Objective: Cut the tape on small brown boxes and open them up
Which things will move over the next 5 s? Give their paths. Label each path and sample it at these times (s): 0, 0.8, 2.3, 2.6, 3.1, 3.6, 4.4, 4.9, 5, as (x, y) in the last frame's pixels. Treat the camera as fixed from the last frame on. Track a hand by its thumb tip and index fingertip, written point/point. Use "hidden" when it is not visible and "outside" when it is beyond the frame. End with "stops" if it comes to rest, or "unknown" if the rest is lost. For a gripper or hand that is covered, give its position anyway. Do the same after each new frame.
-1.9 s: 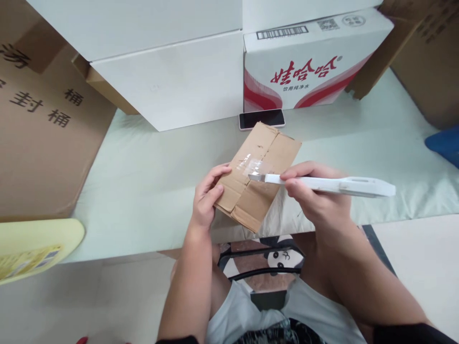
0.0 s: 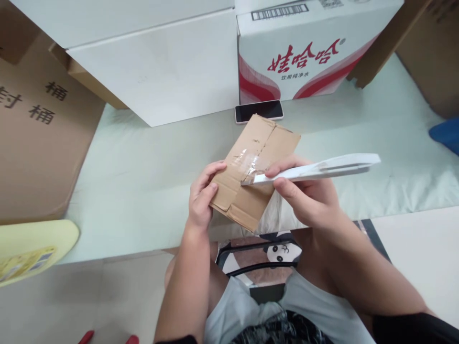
small brown cardboard box: (252, 173) (256, 172) (266, 186) stops
white utility knife: (314, 170) (320, 163) (331, 157) (334, 155) (331, 155) (317, 158) (334, 148) stops
left hand: (216, 184)/(224, 169) (220, 183)/(229, 167) (231, 194)/(244, 177) stops
right hand: (270, 181)/(263, 182) (277, 169)/(270, 175) (269, 187)/(275, 192) (272, 186)/(276, 190) (272, 186)/(276, 190) (269, 187)/(273, 190) (275, 179)/(281, 179) stops

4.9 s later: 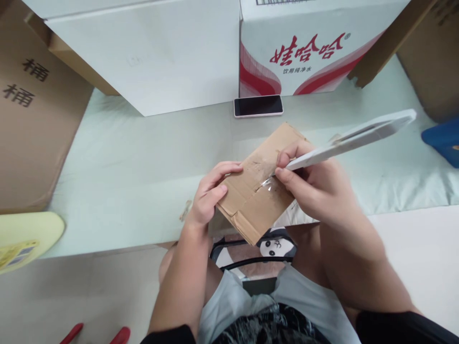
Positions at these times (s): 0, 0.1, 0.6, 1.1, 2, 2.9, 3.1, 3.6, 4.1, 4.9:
white utility knife: (339, 146) (338, 146) (343, 151) (345, 153) (347, 153) (351, 151) (358, 148) (454, 146) (328, 118) (313, 168)
left hand: (227, 188)/(241, 172) (227, 188)/(241, 172) (226, 187)/(241, 171) (227, 188)/(241, 171) (227, 188)/(241, 171) (227, 187)/(240, 171) (226, 187)/(240, 171) (224, 185)/(237, 169) (223, 183)/(234, 169) (222, 181)/(229, 166)
right hand: (275, 175)/(283, 175) (275, 174)/(282, 174) (280, 174)/(283, 174) (281, 173)/(283, 174) (280, 173)/(283, 174) (280, 173)/(286, 174) (281, 171)/(289, 172) (394, 139)/(401, 150) (310, 138)/(312, 139) (337, 142)/(315, 136)

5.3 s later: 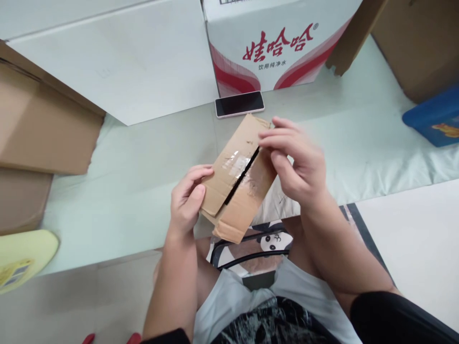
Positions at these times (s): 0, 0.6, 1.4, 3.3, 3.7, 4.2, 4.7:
small brown cardboard box: (238, 178) (239, 177) (243, 179) (232, 193) (231, 191) (231, 186) (235, 190)
left hand: (203, 186)/(212, 174) (205, 188)/(217, 199) (213, 210)/(224, 197) (182, 199)/(210, 201) (187, 198)/(211, 195) unknown
right hand: (270, 152)/(253, 148) (257, 154)/(247, 159) (270, 147)/(272, 128) (266, 193)/(257, 190) (265, 191)/(256, 187) (263, 181)/(259, 185) (265, 201)/(255, 192)

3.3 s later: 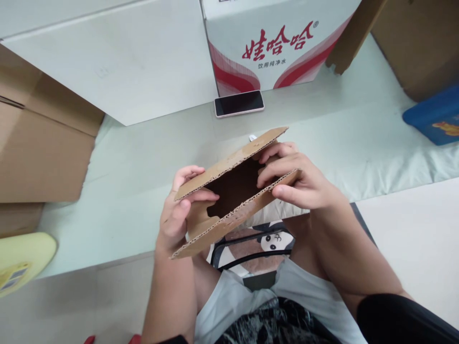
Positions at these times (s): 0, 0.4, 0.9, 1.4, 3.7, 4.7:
small brown cardboard box: (233, 194) (232, 191) (232, 186) (236, 191) (182, 172) (226, 153)
right hand: (268, 194)/(258, 191) (267, 191)/(257, 188) (265, 181)/(260, 185) (267, 202)/(256, 193) (277, 148)/(273, 128) (282, 148)/(274, 145)

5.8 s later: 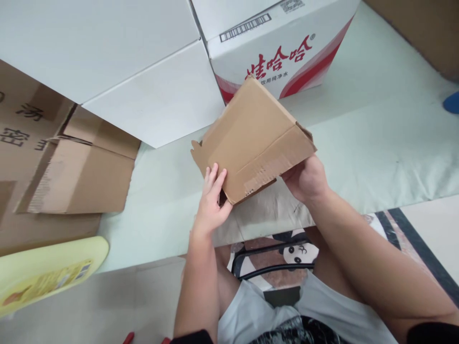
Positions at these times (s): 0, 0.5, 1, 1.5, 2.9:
small brown cardboard box: (252, 143) (258, 146) (259, 142) (266, 126) hidden
left hand: (230, 195)/(224, 170) (227, 194)/(228, 168) (222, 209)/(239, 181) (236, 201)/(232, 177) (246, 197)/(245, 182)
right hand: (292, 140)/(279, 137) (291, 145)/(293, 136) (297, 140)/(293, 134) (317, 152)/(288, 144) unknown

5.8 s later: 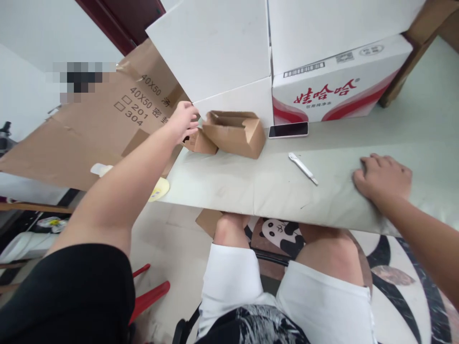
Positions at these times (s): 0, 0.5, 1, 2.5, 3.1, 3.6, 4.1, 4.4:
small brown cardboard box: (234, 134) (241, 129) (240, 127) (257, 151) (263, 155) (258, 133) (267, 154) (261, 152)
left hand: (199, 111)/(199, 112) (220, 140)/(215, 116) (223, 129)/(217, 124) (224, 163)/(236, 162) (239, 158)/(242, 151) (228, 162)/(234, 156) (263, 170)/(261, 172) (242, 159)/(239, 148)
right hand: (358, 165)/(360, 161) (358, 166)/(360, 161) (358, 167)/(360, 159) (283, 159)/(297, 129) (304, 154)/(298, 143) (295, 157)/(287, 141) (289, 159)/(281, 152) (281, 159)/(280, 155)

